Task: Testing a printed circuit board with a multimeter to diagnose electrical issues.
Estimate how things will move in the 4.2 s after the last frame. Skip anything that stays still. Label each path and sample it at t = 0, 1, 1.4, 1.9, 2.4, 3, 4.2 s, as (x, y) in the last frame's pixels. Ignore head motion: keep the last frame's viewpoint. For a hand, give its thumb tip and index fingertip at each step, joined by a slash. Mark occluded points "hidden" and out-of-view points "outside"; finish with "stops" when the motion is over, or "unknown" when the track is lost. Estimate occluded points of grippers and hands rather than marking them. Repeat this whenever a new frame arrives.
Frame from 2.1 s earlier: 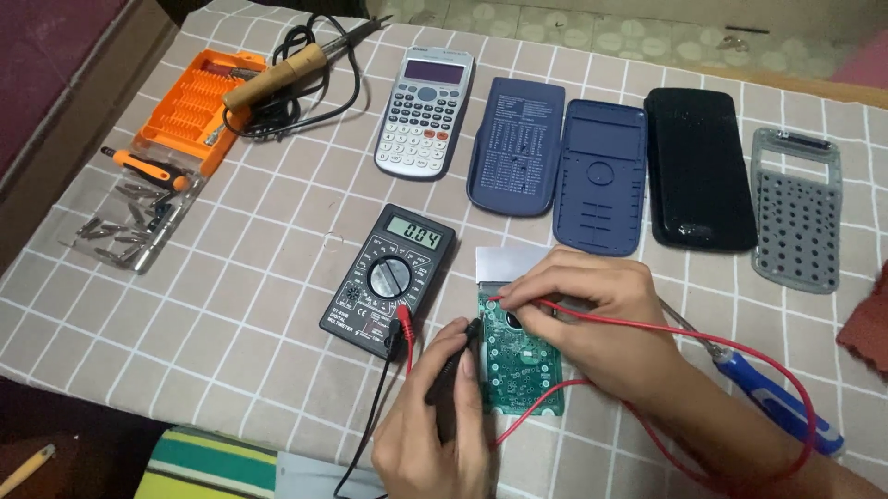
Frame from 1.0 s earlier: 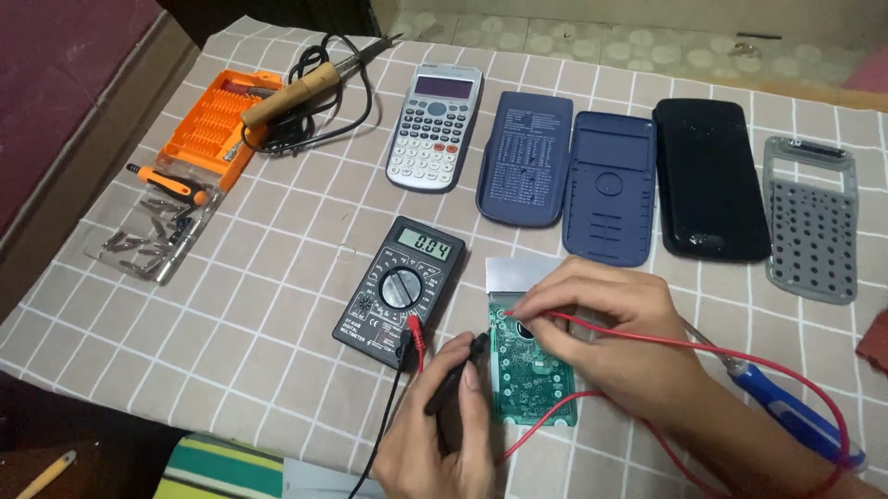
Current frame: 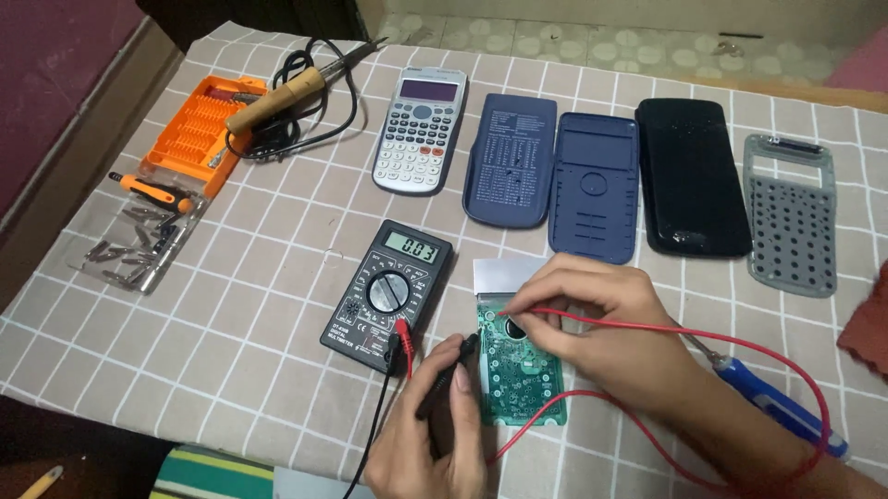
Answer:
red multimeter test lead: (547, 312) (562, 288) (565, 305) (547, 319) (541, 346) (540, 347) (554, 308)
black multimeter probe: (445, 378) (448, 387) (458, 388) (454, 390) (465, 400) (466, 416) (457, 384)
left hand: (453, 370)/(456, 351) (460, 382)/(461, 366) (472, 383)/(474, 366) (469, 387)/(469, 370) (491, 384)/(487, 364) (485, 398)/(492, 390) (470, 376)/(474, 362)
right hand: (513, 320)/(503, 317) (527, 298)/(513, 292) (529, 319)/(516, 314) (516, 330)/(512, 332) (512, 371)/(507, 355) (510, 371)/(510, 375) (515, 327)/(526, 331)

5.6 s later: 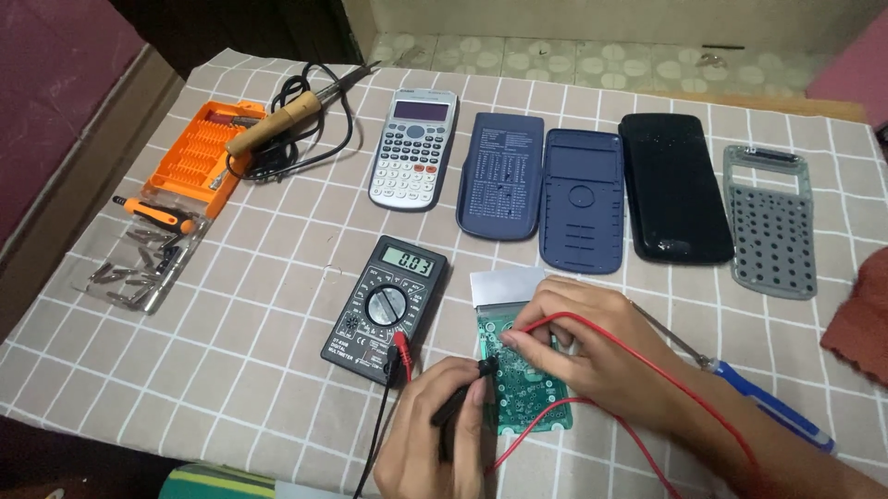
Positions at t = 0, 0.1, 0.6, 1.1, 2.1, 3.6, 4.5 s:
black multimeter probe: (462, 392) (462, 392) (462, 393) (463, 393) (464, 393) (477, 404) (477, 404)
left hand: (473, 382)/(478, 374) (473, 381)/(478, 374) (474, 385)/(478, 374) (474, 385)/(478, 374) (474, 384)/(478, 374) (487, 392)/(494, 383) (489, 391)/(493, 383)

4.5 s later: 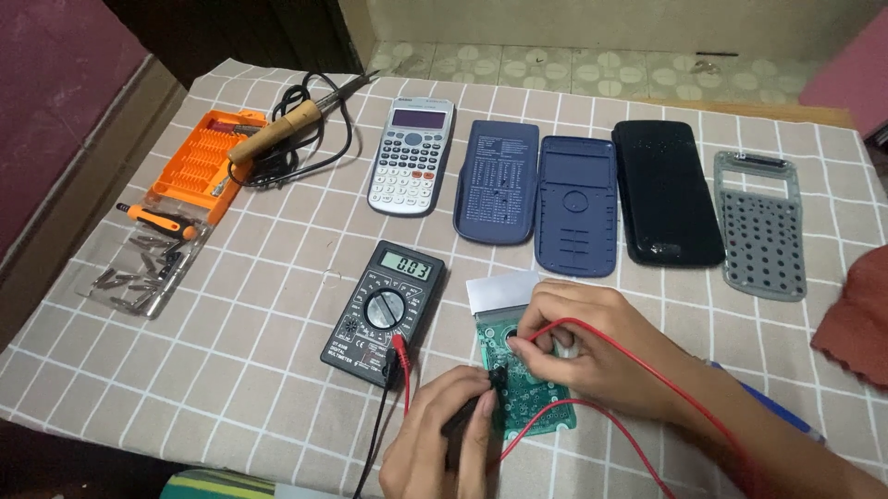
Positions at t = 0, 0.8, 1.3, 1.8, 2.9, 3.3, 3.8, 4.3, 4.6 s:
red multimeter test lead: (551, 326) (550, 326) (550, 326) (553, 325) (559, 356) stops
black multimeter probe: (473, 405) (473, 405) (474, 404) (467, 407) (471, 423) stops
left hand: (484, 392)/(488, 385) (484, 392)/(489, 388) (483, 392)/(490, 384) (477, 394)/(482, 390) (484, 411)/(494, 415) stops
right hand: (511, 346)/(528, 349) (512, 346)/(529, 349) (512, 346)/(530, 349) (512, 346)/(533, 351) (534, 386)/(538, 391) stops

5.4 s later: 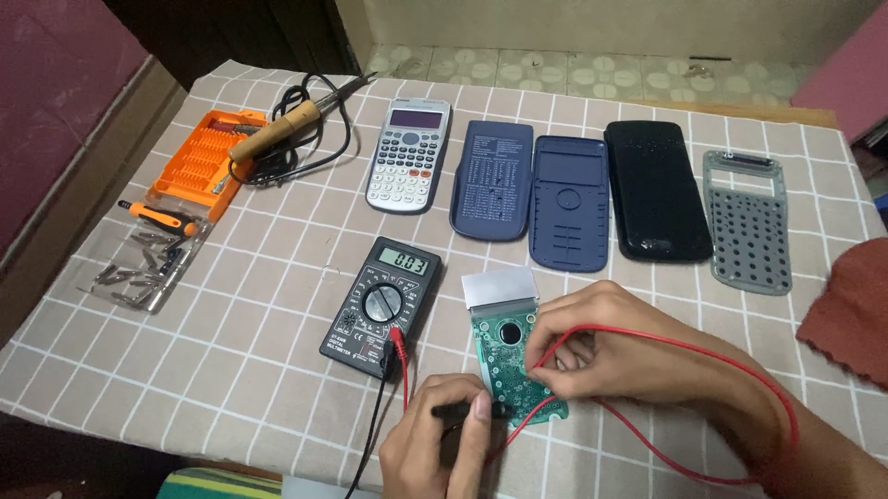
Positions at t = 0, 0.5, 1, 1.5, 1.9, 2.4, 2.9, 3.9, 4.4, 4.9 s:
red multimeter test lead: (555, 347) (558, 338) (575, 292) (575, 293) (575, 292) (574, 293) (524, 319) (517, 325) (540, 313) (549, 307)
right hand: (532, 379)/(537, 380) (539, 367)/(546, 376) (547, 317)/(552, 321) (547, 320)/(551, 325) (548, 320)/(553, 324) (547, 321)/(552, 327) (489, 336)/(490, 337) (485, 339)/(485, 338) (512, 336)/(514, 340) (523, 329)/(522, 333)

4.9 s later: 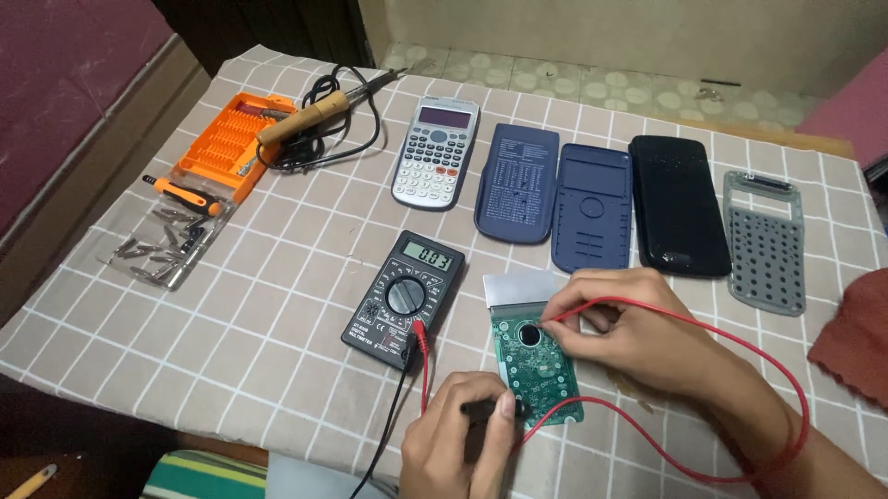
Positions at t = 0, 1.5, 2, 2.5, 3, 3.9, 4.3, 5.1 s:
red multimeter test lead: (574, 310) (579, 352) (586, 292) (577, 353) (574, 365) (567, 368) stops
right hand: (547, 330)/(546, 334) (547, 355)/(531, 341) (566, 304)/(556, 305) (550, 386)/(558, 395) (549, 397)/(563, 408) (543, 400)/(562, 406) stops

